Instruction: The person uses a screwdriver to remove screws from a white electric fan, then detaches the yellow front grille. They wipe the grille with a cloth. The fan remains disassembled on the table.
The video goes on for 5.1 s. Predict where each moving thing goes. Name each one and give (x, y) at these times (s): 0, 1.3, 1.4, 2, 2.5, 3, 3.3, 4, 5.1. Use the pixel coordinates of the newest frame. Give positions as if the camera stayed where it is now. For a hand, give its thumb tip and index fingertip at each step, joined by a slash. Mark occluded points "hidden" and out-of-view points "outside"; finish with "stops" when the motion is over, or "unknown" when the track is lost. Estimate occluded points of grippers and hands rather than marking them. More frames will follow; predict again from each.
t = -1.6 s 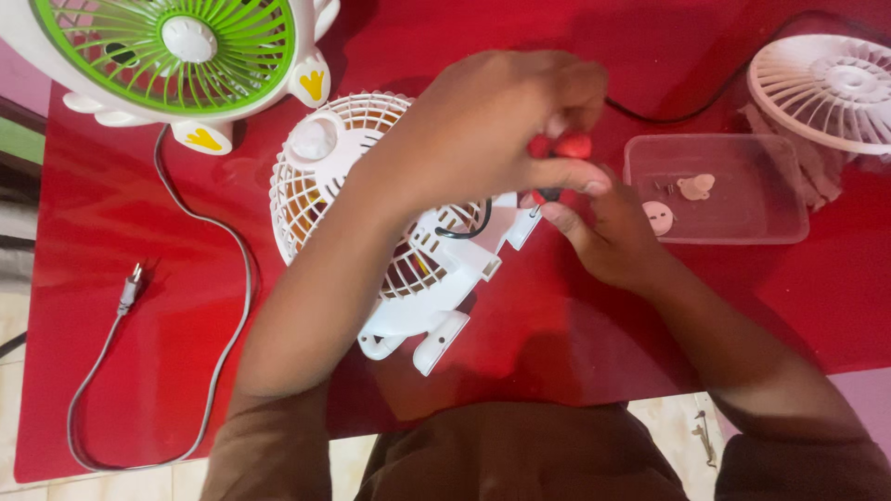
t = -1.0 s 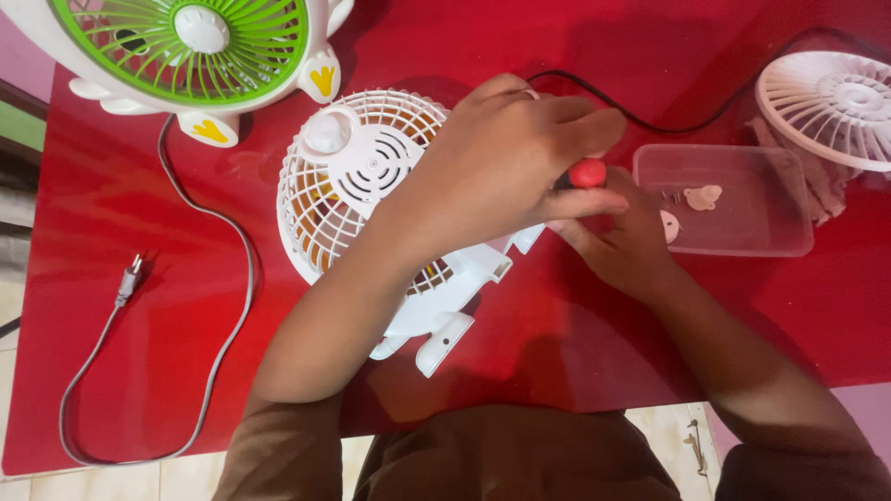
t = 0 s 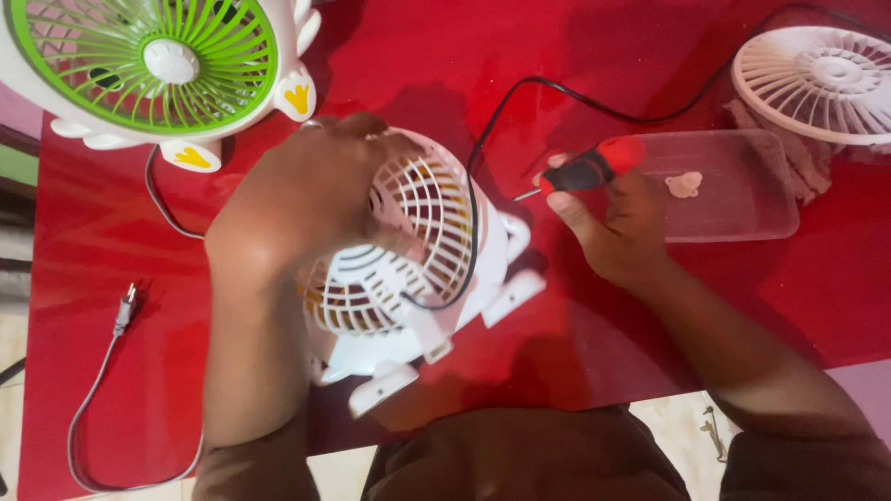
red and black screwdriver: (588, 168) (460, 138) (457, 141) (476, 132) (485, 136) (486, 140) (484, 130) (486, 127) (605, 1)
left hand: (409, 257)/(419, 150) (461, 140)/(484, 109) (458, 145)/(475, 113) (490, 105)/(490, 80) (522, 106)/(522, 67) (513, 136)/(457, 85) (509, 113)/(489, 84) (494, 90)/(491, 73) (548, 59)/(494, 33)
right hand: (556, 194)/(565, 166) (472, 178)/(453, 152) (465, 182)/(448, 157) (486, 144)/(458, 133) (481, 158)/(465, 146) (468, 173)/(480, 131) (481, 155)/(467, 114) (482, 145)/(467, 102) (593, 52)/(610, 14)

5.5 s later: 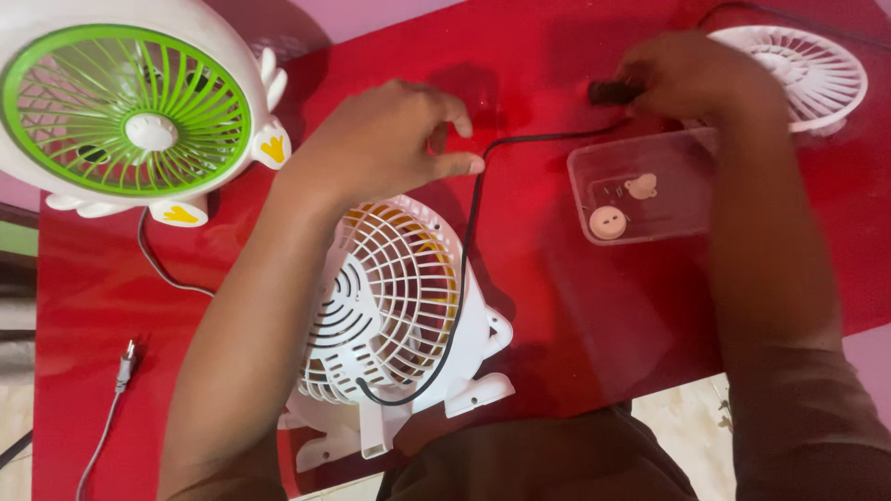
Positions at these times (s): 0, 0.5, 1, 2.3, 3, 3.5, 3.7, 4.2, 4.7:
white electric fan body: (381, 313) (381, 313) (364, 295) (387, 308) (339, 164) (463, 105) (514, 99) (612, 75) (564, 70)
yellow and blue front grille: hidden hidden hidden hidden hidden (377, 37) (443, 38) (522, 28) (480, 43)
red and black screwdriver: (610, 93) (565, 127) (572, 133) hidden (674, 141) (674, 141) (674, 141) hidden hidden
left hand: (472, 175)/(458, 134) (430, 181)/(410, 149) (328, 224)/(335, 183) (300, 213)/(336, 224) (208, 113)/(232, 123) (373, 67)/(365, 63) (443, 58)/(430, 43) (550, 66)/(504, 31) (497, 84)/(462, 36)
right hand: (634, 115)/(620, 83) (594, 144)/(579, 120) (599, 136)/(592, 121) (590, 149)/(589, 125) (487, 186)/(471, 118) (558, 94)/(565, 21) (570, 72)/outside (577, 31)/outside (560, 57)/outside

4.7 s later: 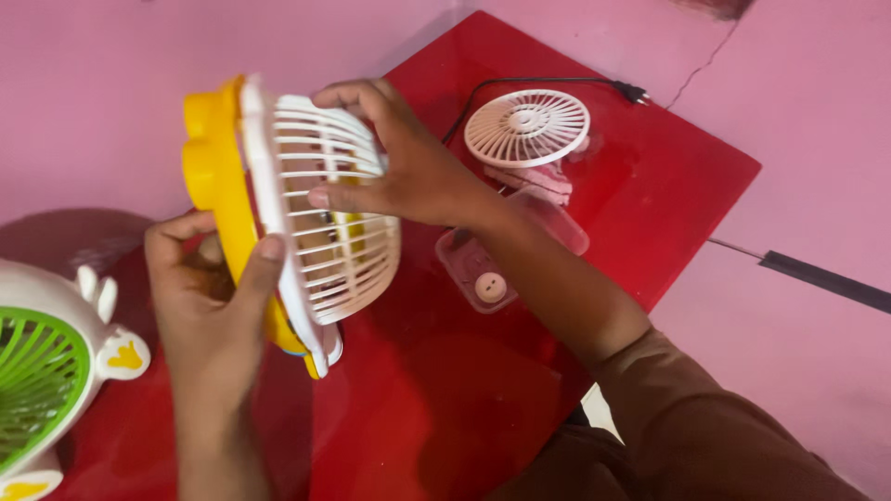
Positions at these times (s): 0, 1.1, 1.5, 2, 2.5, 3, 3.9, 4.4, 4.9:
white electric fan body: (320, 216) (311, 222) (337, 201) (332, 204) (328, 217) (319, 216) (275, 246) (275, 246) (294, 250)
yellow and blue front grille: (239, 223) (261, 257) (296, 249) (289, 253) (199, 275) (86, 304) (199, 195) (495, 5) (407, 69)
left hand: (271, 247)/(220, 222) (290, 252)/(289, 223) (314, 243)/(333, 249) (304, 261)/(308, 267) (246, 269)/(257, 246) (133, 299)/(133, 259) (224, 338)/(128, 319) (146, 203)/(125, 169) (165, 190)/(194, 160)
right hand: (317, 202)/(314, 106) (391, 239)/(324, 111) (387, 288)/(326, 119) (381, 279)/(316, 130) (383, 273)/(339, 123) (355, 264)/(332, 103) (365, 273)/(343, 227) outside (448, 37)/(438, 37)

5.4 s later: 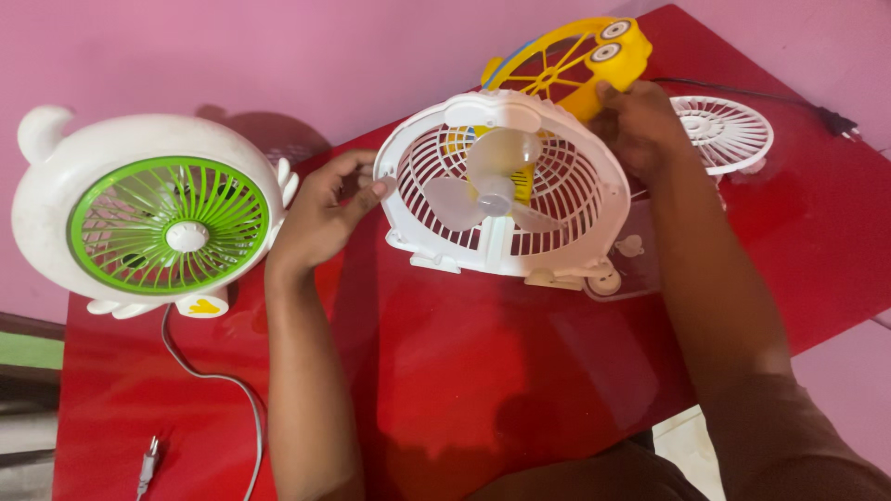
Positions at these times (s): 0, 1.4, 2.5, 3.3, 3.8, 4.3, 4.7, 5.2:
white electric fan body: (501, 188) (503, 187) (501, 210) (496, 213) (489, 183) (489, 183) (489, 183) (506, 208)
yellow and blue front grille: (560, 70) (560, 97) stops
small metal screw: hidden hidden hidden hidden (330, 227) (440, 268) hidden hidden
left hand: (389, 186)/(391, 167) (387, 192)/(389, 176) (380, 243)/(387, 235) (374, 255)/(386, 240) (321, 231)/(321, 217) (427, 271)/(421, 260) (448, 261)/(439, 239) (420, 215)/(407, 166)
right hand: (602, 86)/(592, 86) (526, 135)/(523, 88) (535, 136)/(516, 110) (532, 140)/(514, 116) (547, 131)/(550, 78) (449, 299)/(458, 279) (529, 246)/(530, 223) (724, 142)/(722, 127)

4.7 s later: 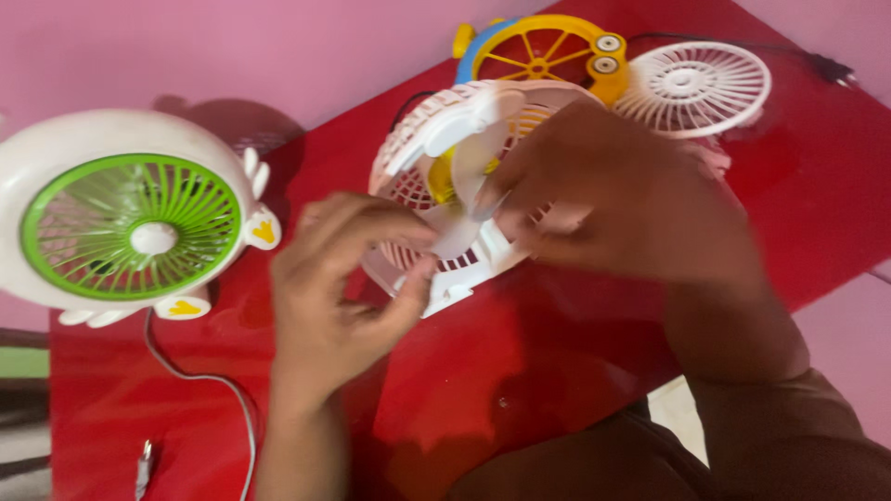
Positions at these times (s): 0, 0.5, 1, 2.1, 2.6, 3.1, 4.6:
white electric fan body: (466, 181) (491, 198) (464, 189) (329, 194) (327, 170) (321, 159) (213, 187)
yellow and blue front grille: (537, 65) (537, 65) (537, 65) (537, 65) (536, 81) (536, 87) (567, 139)
left hand: (431, 259)/(419, 237) (403, 210)/(385, 159) (361, 192)/(342, 166) (197, 203)/(190, 188) (230, 182)/(202, 176) (243, 168)/(180, 144) (425, 282)/(224, 212)
right hand: (517, 239)/(515, 215) (721, 114)/(718, 98) (711, 99)/(739, 68) (637, 119)/(648, 77) (595, 127)/(596, 81) (567, 158)/(550, 126) (632, 289)/(637, 213)

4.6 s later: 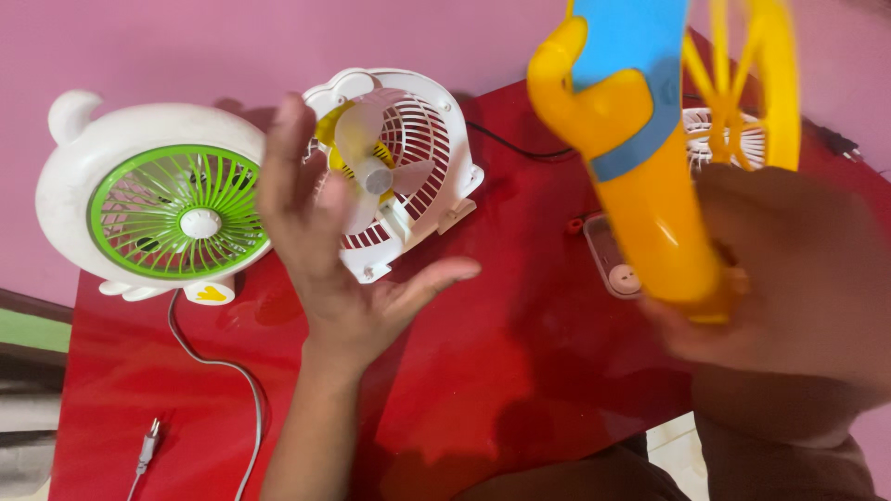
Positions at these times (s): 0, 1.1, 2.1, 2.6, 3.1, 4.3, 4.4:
yellow and blue front grille: (668, 139) (487, 257) (547, 151) (539, 140) (511, 142) (497, 222) (520, 236)
left hand: (477, 273)/(342, 182) (451, 273)/(420, 250) (302, 193)/(276, 168) (382, 198)/(366, 164) (357, 185)/(347, 177) (486, 288)/(499, 185) (515, 305)/(520, 192)
right hand: (662, 301)/(673, 230) (505, 282)/(491, 228) (758, 57)/(701, 68) (775, 56)/(699, 61) (737, 38)/(682, 66) (524, 192)/(562, 77) (517, 197)/(550, 87)

